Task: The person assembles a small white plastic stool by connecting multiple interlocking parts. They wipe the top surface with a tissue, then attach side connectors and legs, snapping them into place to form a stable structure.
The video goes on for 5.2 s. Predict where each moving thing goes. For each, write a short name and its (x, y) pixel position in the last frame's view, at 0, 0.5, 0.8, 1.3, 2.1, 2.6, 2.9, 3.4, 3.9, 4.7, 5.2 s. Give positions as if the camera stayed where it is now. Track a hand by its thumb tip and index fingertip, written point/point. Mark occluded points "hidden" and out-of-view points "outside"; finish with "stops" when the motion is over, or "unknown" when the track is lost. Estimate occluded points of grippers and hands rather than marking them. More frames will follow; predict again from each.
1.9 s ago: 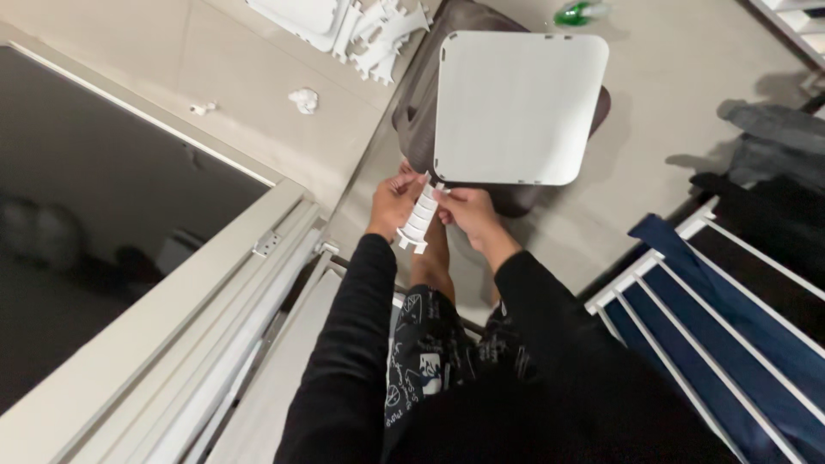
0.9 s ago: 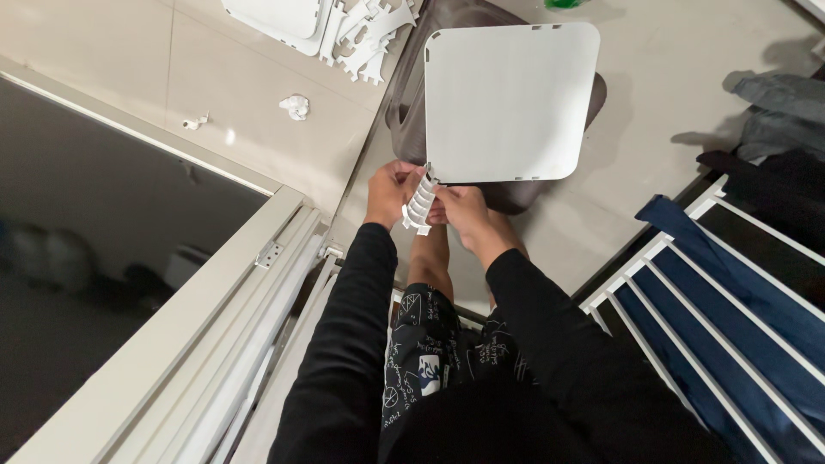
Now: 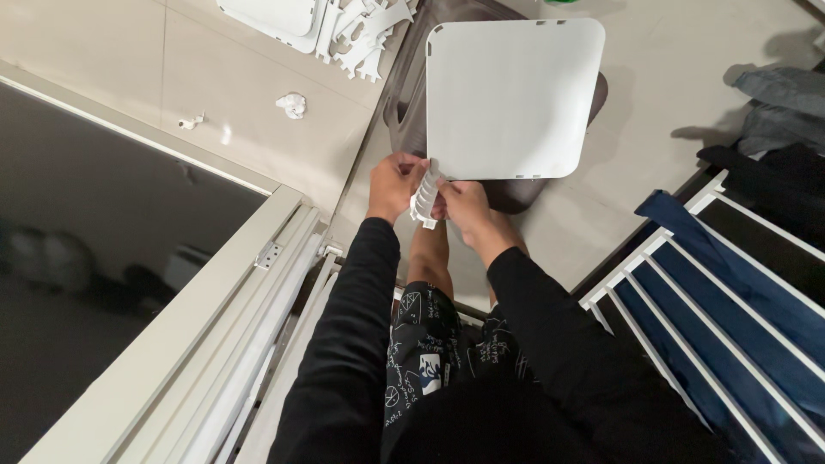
white curved plastic corner leg: (425, 196) (433, 198) (432, 198) (428, 196) (433, 201) (428, 224) (421, 230) (418, 214) (425, 201) (436, 192) (436, 188)
left hand: (426, 163)/(418, 166) (428, 164)/(421, 165) (425, 164)/(420, 166) (425, 163)/(422, 165) (425, 162)/(421, 158) (418, 194)/(427, 187) (412, 187)/(425, 194) (420, 180)/(435, 189) (426, 166)/(435, 173) (425, 162)/(424, 161) (424, 161)/(421, 162)
right hand: (439, 181)/(431, 195) (439, 182)/(431, 194) (438, 183)/(431, 199) (439, 183)/(427, 190) (441, 182)/(433, 185) (441, 193)/(439, 186) (438, 197)/(439, 195) (443, 185)/(440, 183) (448, 178)/(442, 177) (446, 179)/(443, 181) (448, 181)/(451, 177)

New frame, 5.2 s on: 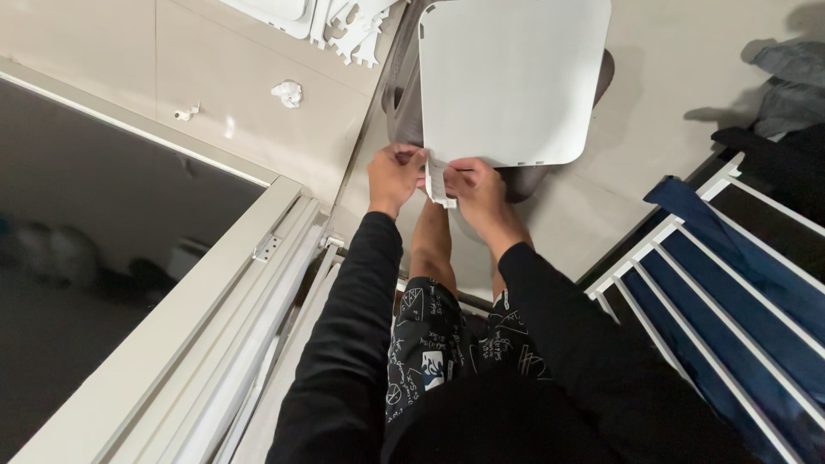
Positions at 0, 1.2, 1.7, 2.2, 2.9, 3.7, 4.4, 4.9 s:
white square plastic panel: (511, 81) (511, 81) (525, 91) (535, 106) (402, 113) stops
white curved plastic corner leg: (436, 180) (444, 182) (429, 167) (439, 154) (297, 157) stops
white curved plastic corner leg: (320, 19) (320, 19) (320, 19) (320, 19) (320, 19) (311, 43) (220, 106) (203, 191)
left hand: (423, 152)/(420, 153) (430, 155)/(424, 159) (436, 169)/(441, 168) (445, 166)/(447, 162) (307, 138)/(311, 140) (285, 116)/(290, 122) (199, 110)/(218, 104) (122, 195)/(155, 174)
right hand: (448, 173)/(450, 169) (463, 186)/(470, 199) (559, 178)/(571, 177) (560, 190)/(578, 202) (302, 61)/(292, 54) (297, 39)/(308, 51) (205, 99)/(212, 104) (179, 188)/(176, 191)

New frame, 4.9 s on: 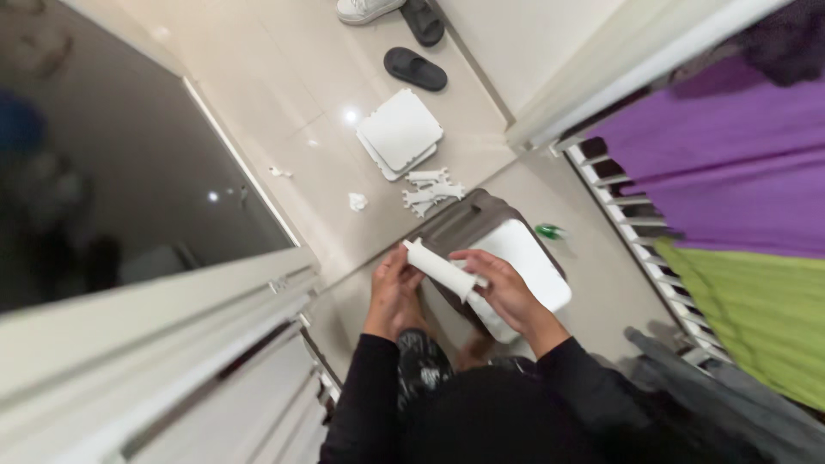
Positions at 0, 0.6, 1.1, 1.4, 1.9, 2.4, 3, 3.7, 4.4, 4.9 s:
white curved plastic corner leg: (442, 269) (505, 345) (492, 354) (488, 349) (487, 337) (487, 317) (500, 273) (496, 255) (510, 246) (515, 243)
left hand: (400, 251)/(411, 249) (495, 327)/(499, 326) (504, 331)/(520, 332) (510, 333)/(524, 323) (501, 331)/(503, 321) (497, 290)/(494, 285) (508, 246)/(504, 242) (504, 231)/(500, 230) (511, 230)/(507, 228) (513, 230)/(506, 230)
right hand: (471, 267)/(452, 265) (535, 361)/(528, 340) (546, 376)/(544, 364) (545, 361)/(545, 350) (533, 346)/(528, 340) (521, 304)/(519, 299) (532, 257)/(531, 255) (523, 238)/(522, 237) (529, 234)/(528, 233) (533, 236)/(533, 234)

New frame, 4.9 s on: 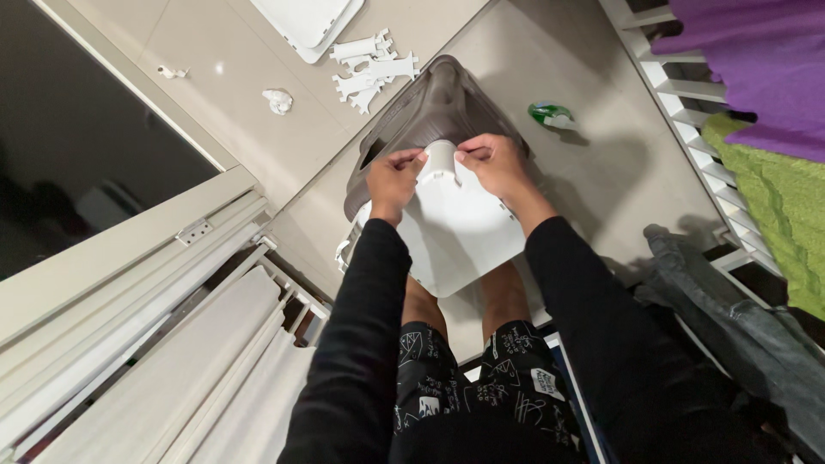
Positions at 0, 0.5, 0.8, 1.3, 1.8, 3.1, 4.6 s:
white square plastic panel: (450, 222) (450, 222) (450, 222) (450, 222) (450, 219) (448, 198) (410, 188)
white curved plastic corner leg: (441, 162) (443, 165) (442, 170) (444, 169) (427, 164) (425, 103) (425, 103)
white flat notched side connector: (375, 76) (375, 76) (375, 76) (375, 76) (375, 76) (375, 76) (373, 96)
left hand: (424, 157)/(419, 154) (429, 158)/(423, 162) (429, 158)/(423, 160) (429, 158)/(422, 161) (411, 163)/(403, 170) (323, 159)/(346, 154) (313, 151)/(318, 155)
right hand: (457, 157)/(460, 150) (461, 160)/(462, 163) (460, 160)/(465, 162) (461, 161)/(461, 167) (449, 158)/(455, 152) (498, 247)/(486, 257) (356, 93)/(349, 87)

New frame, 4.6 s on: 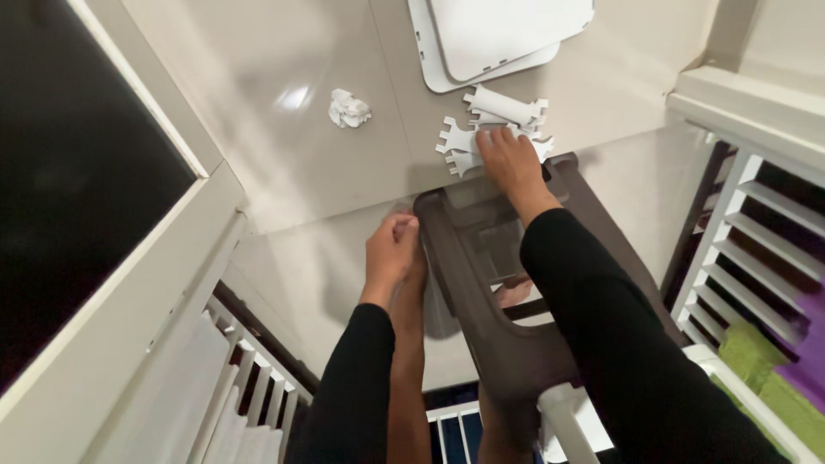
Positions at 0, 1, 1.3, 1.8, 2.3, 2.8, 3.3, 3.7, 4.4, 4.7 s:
white flat notched side connector: (487, 142) (435, 248) outside outside outside outside outside outside outside outside
left hand: (416, 222)/(411, 220) (387, 271)/(388, 252) outside outside outside outside outside outside outside outside
right hand: (490, 149)/(484, 134) (495, 218)/(492, 219) outside outside outside outside outside outside outside outside

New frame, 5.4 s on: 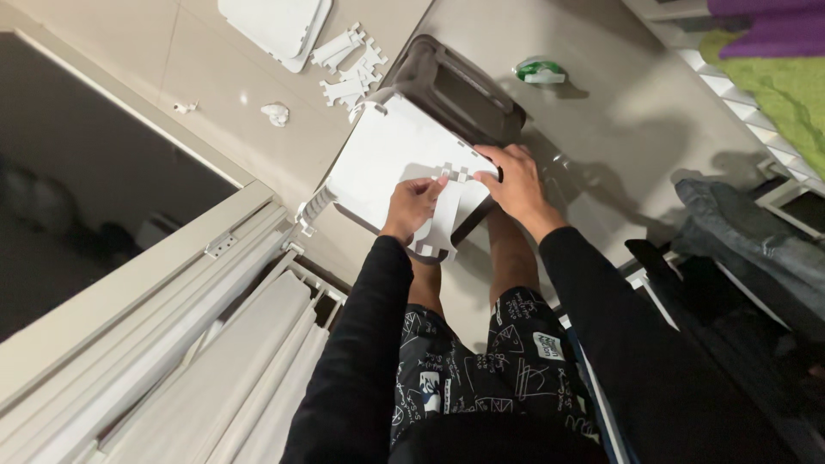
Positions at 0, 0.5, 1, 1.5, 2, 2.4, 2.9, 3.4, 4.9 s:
white square plastic panel: (406, 168) (406, 174) (406, 174) (406, 174) (406, 174) (406, 174) (405, 177) (412, 189) (417, 194)
white curved plastic corner leg: (311, 213) (311, 213) (311, 213) (311, 213) (311, 213) (311, 213) (299, 188) (316, 225) (319, 238)
white curved plastic corner leg: (374, 103) (375, 105) (375, 105) (375, 105) (375, 105) (375, 105) (388, 100) (381, 124) (381, 133)
white flat notched side connector: (445, 210) (449, 196) (457, 186) (467, 173) (470, 174) (472, 174) (477, 188) (482, 186) (488, 186)
left hand: (446, 179)/(445, 194) (454, 154)/(449, 167) (456, 148)/(453, 159) (454, 144)/(450, 161) (454, 138)/(448, 164) (454, 142)/(448, 164) (430, 140)/(369, 97) (463, 158)/(380, 133) (462, 154)/(385, 150)
right hand: (477, 176)/(479, 149) (480, 176)/(483, 164) (482, 171)/(486, 165) (484, 171)/(488, 158) (485, 166)/(492, 166) (485, 170)/(490, 170) (487, 183)/(491, 185) (492, 176)/(494, 178) (499, 176)/(502, 176)

